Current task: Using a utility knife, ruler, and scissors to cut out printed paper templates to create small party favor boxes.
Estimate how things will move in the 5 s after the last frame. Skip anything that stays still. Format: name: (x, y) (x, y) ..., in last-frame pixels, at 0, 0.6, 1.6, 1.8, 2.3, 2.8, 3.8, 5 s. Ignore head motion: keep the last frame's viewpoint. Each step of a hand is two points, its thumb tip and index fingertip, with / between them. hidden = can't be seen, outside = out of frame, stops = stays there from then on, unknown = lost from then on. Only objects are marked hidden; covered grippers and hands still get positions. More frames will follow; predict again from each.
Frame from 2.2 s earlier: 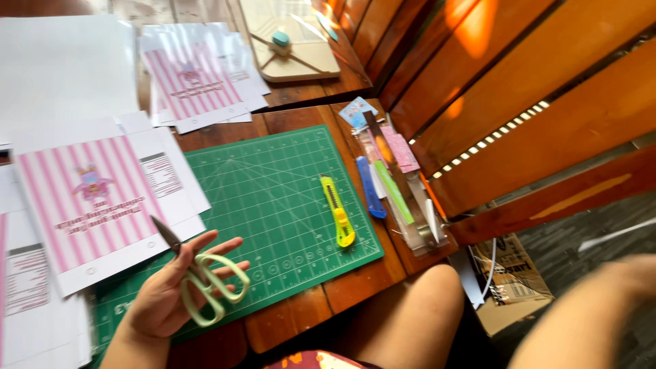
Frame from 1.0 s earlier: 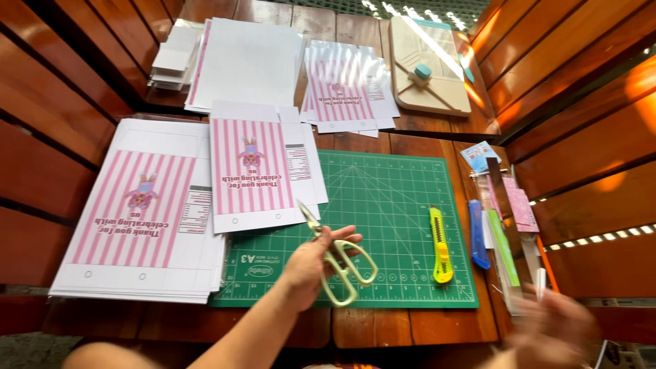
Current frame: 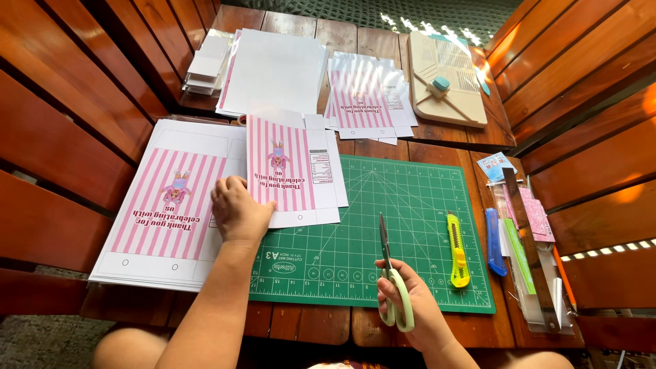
pale green scissors: (391, 279) (396, 284) (389, 303) (386, 304) (388, 293) (388, 294) (388, 294) (394, 295)
cut-out pink striped box template: (290, 169) (295, 171) (316, 147) (317, 146) (331, 150) (334, 150) (333, 150) (342, 159)
left hand: (275, 201)/(243, 186) (279, 200)/(279, 186) (310, 211)/(288, 185) (312, 210)/(290, 183) (319, 214)/(299, 185) (318, 216)/(300, 186) (319, 218)/(300, 190) (329, 228)/(313, 200)
right hand: (378, 281)/(377, 265) (390, 281)/(382, 271) (378, 310)/(370, 293) (376, 310)/(368, 292) (377, 297)/(368, 281) (378, 299)/(369, 281) (375, 296)/(371, 287) (380, 295)/(376, 284)

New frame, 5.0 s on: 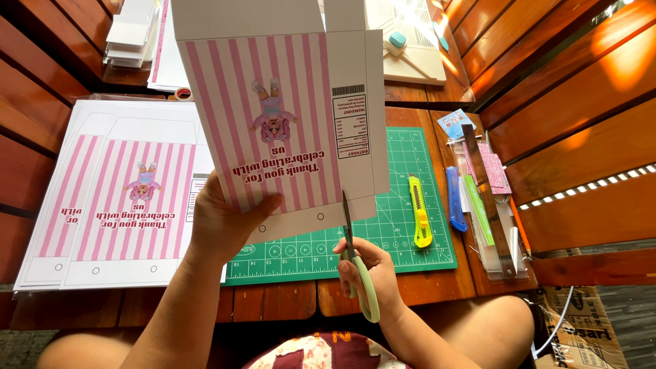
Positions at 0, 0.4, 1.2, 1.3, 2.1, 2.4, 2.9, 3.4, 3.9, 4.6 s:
cut-out pink striped box template: (285, 125) (285, 125) (260, 110) (257, 108) (273, 114) (271, 112) (271, 114) (269, 117) (287, 125) (286, 124)
left hand: (278, 201)/(258, 173) (277, 201)/(257, 174) (262, 189)/(235, 167) (259, 187)/(230, 164) (268, 192)/(247, 169) (268, 192)/(247, 168) (268, 193)/(248, 168) (268, 194)/(249, 171) (281, 204)/(262, 182) (281, 202)/(264, 181)
right hand: (339, 263)/(336, 253) (339, 264)/(337, 253) (342, 280)/(330, 259) (341, 280)/(329, 259) (339, 273)/(332, 255) (338, 270)/(333, 256) (335, 269)/(333, 257) (335, 268)/(334, 258) (344, 268)/(338, 255) (340, 265)/(339, 255)

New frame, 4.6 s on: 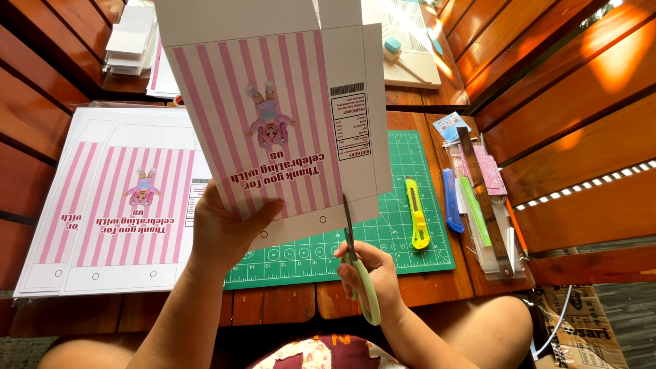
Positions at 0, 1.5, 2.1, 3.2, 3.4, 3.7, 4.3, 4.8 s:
pale green scissors: (355, 264) (404, 159) stops
cut-out pink striped box template: (283, 128) (312, 168) (310, 161) stops
yellow utility knife: (417, 214) (417, 214) (405, 239) (312, 206) (306, 210) stops
left hand: (279, 205)/(262, 185) (287, 201)/(285, 170) (294, 218)/(295, 200) stops
right hand: (338, 267)/(336, 257) (404, 170)/(411, 157) (420, 243)/(422, 219) (320, 207)/(312, 192) (317, 212)/(308, 198) (317, 214)/(308, 202) stops

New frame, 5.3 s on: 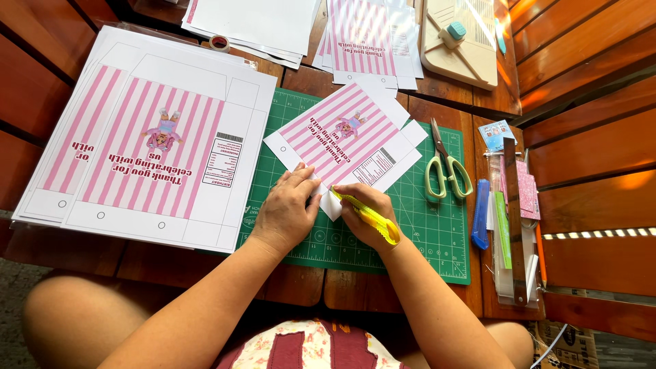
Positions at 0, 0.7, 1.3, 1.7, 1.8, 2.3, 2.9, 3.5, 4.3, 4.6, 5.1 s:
yellow utility knife: (367, 215) (366, 220) (366, 220) (371, 212) (372, 209) (387, 197) (432, 194) (419, 214) stops
left hand: (320, 196)/(320, 182) (320, 197)/(319, 182) (320, 197)/(319, 182) (323, 198)/(320, 182) (324, 199)/(321, 183) (326, 198)/(323, 190) (284, 214)/(281, 208) (289, 214)/(282, 225) (325, 159)/(296, 117) (320, 156)/(288, 107) (345, 140)/(310, 97)
right hand: (341, 205)/(335, 191) (340, 205)/(334, 195) (339, 206)/(334, 196) (345, 198)/(339, 190) (346, 196)/(341, 188) (359, 187)/(353, 176) (417, 209)/(430, 213) (327, 220)/(320, 206) outside outside/(575, 368) (591, 355)/(597, 353)

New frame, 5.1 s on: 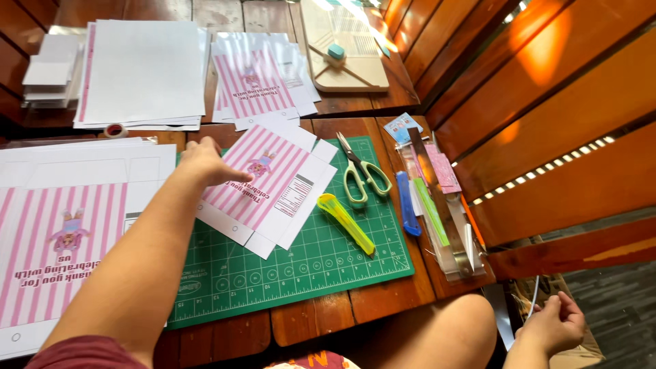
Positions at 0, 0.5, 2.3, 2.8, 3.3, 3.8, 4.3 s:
cut-out pink striped box template: (264, 182) (267, 184) (258, 81) stops
uncut pink striped template sheet: (67, 246) (67, 246) (67, 246) (67, 246) (79, 252) (83, 249) (92, 243)
left hand: (253, 180)/(212, 152) (256, 180)/(218, 148) (146, 67)/(131, 45) outside (78, 228)/outside (72, 224)/outside (65, 220)/outside
right hand: (553, 299)/(556, 296) (500, 297)/(501, 293) unknown

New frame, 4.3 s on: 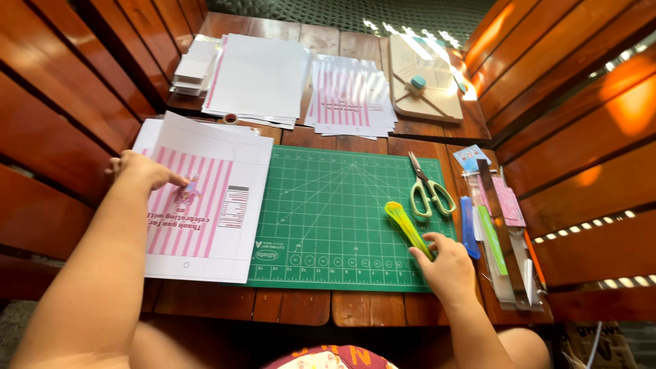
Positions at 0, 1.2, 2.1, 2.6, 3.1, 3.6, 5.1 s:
yellow utility knife: (409, 231) (541, 286) (537, 291) (447, 293) (411, 282) (406, 278) (403, 282)
uncut pink striped template sheet: (197, 202) (312, 205) stops
dark metal ruler: (500, 230) (500, 230) (500, 227) (409, 215) (379, 226) (375, 232) (373, 231)
left hand: (188, 178)/(119, 156) (352, 183)/(356, 158) (375, 215)/(364, 182) (371, 190)/(358, 169) (377, 217)/(371, 176) stops
right hand: (413, 251)/(424, 239) (565, 280)/(555, 274) (520, 281)/(523, 290) (424, 283)/(426, 270) (397, 278)/(396, 255) (396, 284)/(393, 258) (395, 286)/(392, 260)

